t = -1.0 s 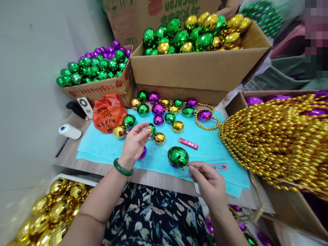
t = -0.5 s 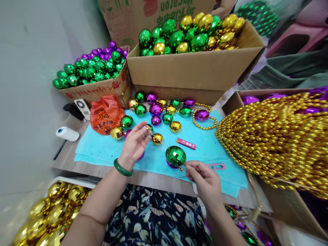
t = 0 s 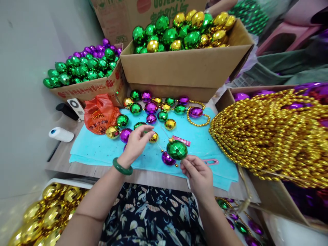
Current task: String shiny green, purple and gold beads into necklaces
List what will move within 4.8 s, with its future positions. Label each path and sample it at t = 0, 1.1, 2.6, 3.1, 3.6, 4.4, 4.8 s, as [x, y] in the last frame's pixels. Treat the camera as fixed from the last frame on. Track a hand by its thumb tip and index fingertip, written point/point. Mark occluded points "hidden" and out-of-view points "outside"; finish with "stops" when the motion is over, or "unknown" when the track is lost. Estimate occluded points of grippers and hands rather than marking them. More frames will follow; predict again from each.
large green faceted bead: [177, 150] [172, 153] [151, 147] [141, 148] [142, 153] [148, 145] [155, 138]
large gold faceted bead: [153, 137] [139, 123] [143, 135] [142, 139] [144, 141] [133, 139] [141, 138]
large purple faceted bead: [168, 158] [168, 158] [168, 158] [150, 160] [152, 163] [170, 146] [173, 137]
long beading needle with thread: [166, 134] [155, 138] [132, 126] [114, 120] [115, 128] [72, 86] [98, 98]
left hand: [154, 133]/[154, 129] [133, 120]/[140, 119] [126, 118]/[131, 120] [102, 113]/[108, 112] [145, 131]/[147, 123] [113, 111]/[116, 111] [126, 121]/[126, 123]
right hand: [183, 160]/[182, 162] [182, 162]/[181, 164] [148, 136]/[145, 132] [140, 130]/[142, 129] [138, 123]/[135, 126] [185, 145]/[183, 145] [199, 138]/[196, 138]

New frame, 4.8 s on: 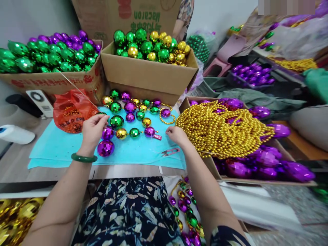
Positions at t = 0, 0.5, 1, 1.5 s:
large purple faceted bead: [150, 132] [156, 127] stops
long beading needle with thread: [79, 91] [88, 97] [109, 117] [127, 134]
left hand: [108, 116]/[109, 118] [114, 120]/[115, 121] [125, 125]/[125, 127] [126, 133]/[128, 134]
right hand: [168, 132]/[166, 133] [164, 129]/[165, 130] [162, 122]/[161, 121] [134, 133]/[134, 134]

